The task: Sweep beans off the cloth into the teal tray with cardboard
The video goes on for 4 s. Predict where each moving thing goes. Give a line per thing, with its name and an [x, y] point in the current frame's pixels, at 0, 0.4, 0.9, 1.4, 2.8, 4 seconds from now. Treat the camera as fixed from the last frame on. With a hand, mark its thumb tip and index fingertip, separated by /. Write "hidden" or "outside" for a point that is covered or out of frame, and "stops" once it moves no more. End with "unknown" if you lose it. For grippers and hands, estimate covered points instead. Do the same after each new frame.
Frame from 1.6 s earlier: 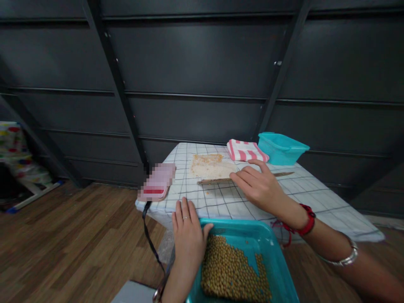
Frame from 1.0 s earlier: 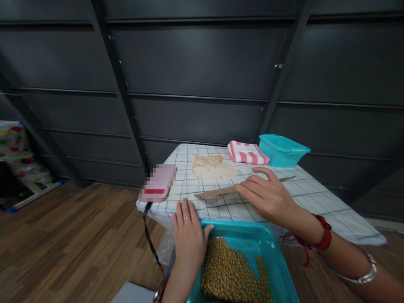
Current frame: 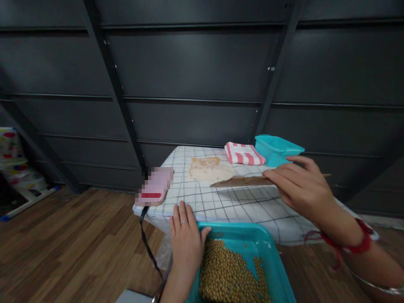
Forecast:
brown cardboard strip: [265, 180] [246, 153] [245, 156] [241, 161] [250, 168] [254, 170]
loose soybeans: [206, 162] [206, 162] [206, 162] [209, 165] [213, 183] [219, 187]
right hand: [278, 177]/[260, 178] [241, 150]/[234, 149] [241, 156]/[232, 152] [245, 160]/[232, 155] [254, 166]/[238, 164] [260, 168]/[246, 165]

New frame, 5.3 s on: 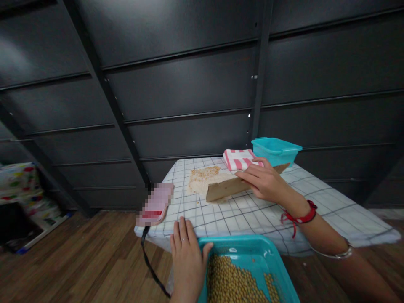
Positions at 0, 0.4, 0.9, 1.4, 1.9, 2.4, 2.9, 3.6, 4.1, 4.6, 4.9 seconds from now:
brown cardboard strip: [244, 183] [251, 187] [257, 192] [263, 199] [268, 204] [264, 203] [246, 201] [224, 182] [226, 190] [227, 185] [224, 184]
loose soybeans: [220, 200] [222, 201] [226, 208] [228, 214] [231, 218] [231, 217] [229, 216] [201, 174] stops
right hand: [248, 178]/[235, 177] [260, 183]/[244, 181] [267, 187]/[248, 187] [270, 194]/[256, 192] [277, 199]/[261, 198] [270, 199]/[254, 199] [251, 198]/[238, 198] [230, 177]/[218, 179] [228, 187]/[216, 189] [231, 181]/[218, 182] [226, 179]/[214, 178]

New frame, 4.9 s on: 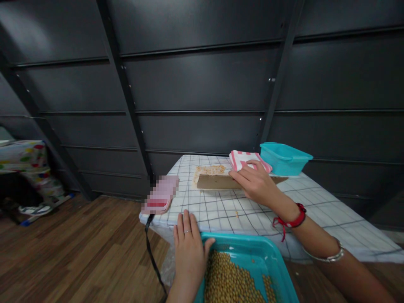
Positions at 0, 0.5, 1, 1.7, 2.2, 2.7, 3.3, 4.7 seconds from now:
brown cardboard strip: [238, 182] [233, 180] [234, 182] [239, 187] [237, 188] [233, 186] [229, 183] [267, 183]
right hand: [241, 177]/[228, 175] [233, 177]/[222, 175] [234, 178]/[223, 178] [238, 185]/[228, 185] [245, 184]/[235, 187] [240, 181]/[230, 186] [237, 179]/[228, 182] [278, 178]/[266, 178]

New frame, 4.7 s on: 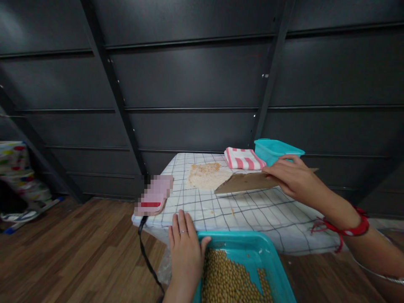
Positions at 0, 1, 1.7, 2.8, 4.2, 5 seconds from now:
brown cardboard strip: [261, 180] [244, 173] [245, 198] [271, 220] [253, 178] [234, 163]
right hand: [272, 174]/[260, 175] [253, 169]/[242, 170] [257, 188]/[244, 193] [293, 212]/[276, 221] [260, 174]/[252, 172] [235, 160]/[224, 157]

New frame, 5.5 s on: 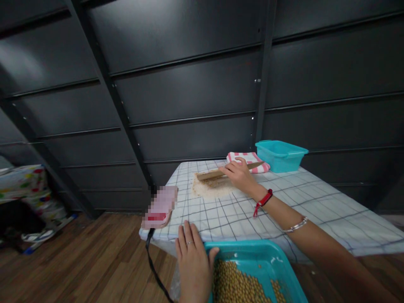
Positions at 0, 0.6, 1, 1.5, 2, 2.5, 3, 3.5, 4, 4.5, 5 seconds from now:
brown cardboard strip: [229, 171] [225, 176] [228, 173] [227, 176] [224, 178] [221, 178] [224, 177] [231, 177] [233, 181] [238, 188] [238, 191]
loose soybeans: [209, 180] [208, 188] [208, 190] [211, 196] [211, 200] [211, 200] [211, 199] [212, 199] [215, 202] [215, 205] [216, 207]
right hand: [227, 171]/[219, 171] [227, 174]/[218, 175] [234, 171]/[224, 173] [235, 173]/[224, 175] [234, 173]/[223, 177] [227, 174]/[219, 176] [235, 171]/[224, 173] [237, 174]/[226, 175] [237, 178]/[227, 180] [247, 186]/[232, 187] [245, 188]/[231, 190]

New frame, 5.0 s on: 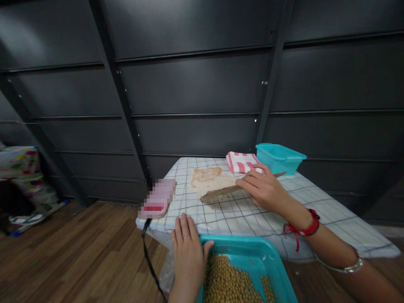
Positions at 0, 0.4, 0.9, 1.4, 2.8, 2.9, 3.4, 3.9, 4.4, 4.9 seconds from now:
brown cardboard strip: [241, 187] [238, 188] [236, 189] [236, 189] [244, 194] [246, 195] [246, 196] [244, 192] [242, 197] [246, 200]
right hand: [248, 185]/[234, 186] [243, 186]/[231, 187] [239, 186]/[228, 186] [236, 187]/[227, 187] [253, 190]/[241, 192] [255, 191]/[241, 193] [255, 191]/[242, 193] [250, 189]/[240, 192] [248, 193]/[238, 195] [253, 197]/[242, 199]

